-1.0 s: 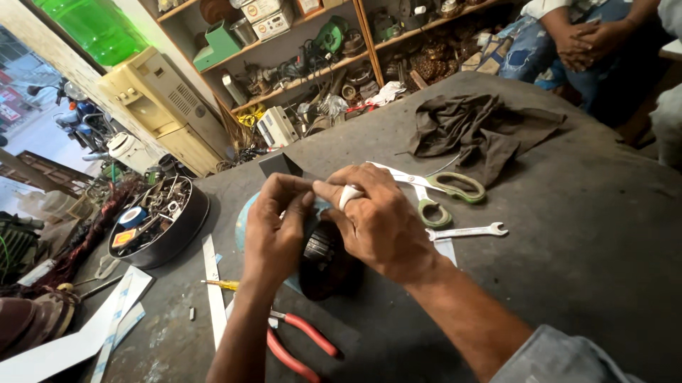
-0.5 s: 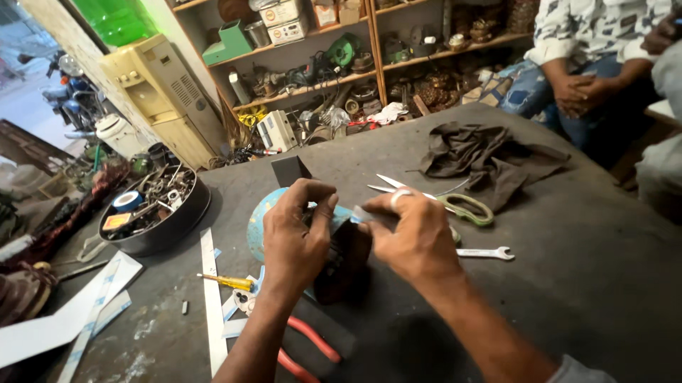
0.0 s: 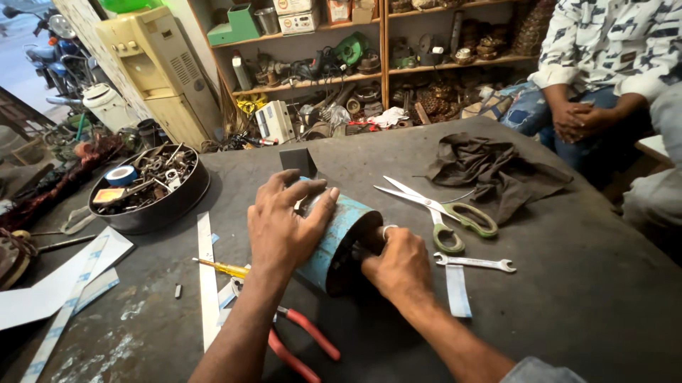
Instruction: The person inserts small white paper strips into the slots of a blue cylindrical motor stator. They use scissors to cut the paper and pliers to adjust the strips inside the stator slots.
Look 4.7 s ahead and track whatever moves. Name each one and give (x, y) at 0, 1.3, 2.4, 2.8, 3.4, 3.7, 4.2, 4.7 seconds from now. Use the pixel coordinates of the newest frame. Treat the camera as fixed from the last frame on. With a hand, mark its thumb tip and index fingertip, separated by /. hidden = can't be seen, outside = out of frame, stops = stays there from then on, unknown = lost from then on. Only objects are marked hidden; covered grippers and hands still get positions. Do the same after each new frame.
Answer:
left hand: (332, 195)/(321, 183) (320, 189)/(309, 184) stops
right hand: (362, 252)/(371, 238) (360, 272)/(360, 246) (359, 260)/(360, 246) (373, 273)/(372, 250) (357, 260)/(365, 249) (356, 261)/(365, 251) (365, 255)/(366, 237) (364, 258)/(368, 240)

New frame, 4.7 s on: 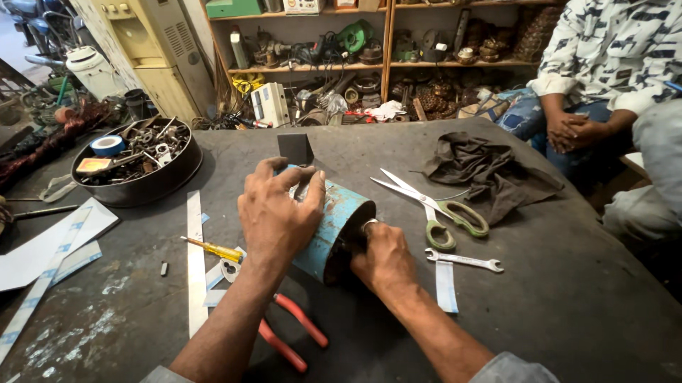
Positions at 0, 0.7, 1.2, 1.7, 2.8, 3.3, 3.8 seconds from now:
blue cylindrical motor stator: (323, 224) (321, 222) (348, 239) (366, 232) (356, 256) stops
left hand: (319, 179)/(311, 171) (303, 172)/(278, 164) (337, 230)/(306, 163) (370, 285)/(306, 211) (309, 250)/(305, 246) (310, 253)/(304, 247) (292, 250)/(300, 244)
right hand: (359, 247)/(364, 230) (370, 214)/(365, 222) (391, 201)/(361, 215) (413, 199)/(376, 209) (402, 206)/(377, 215) stops

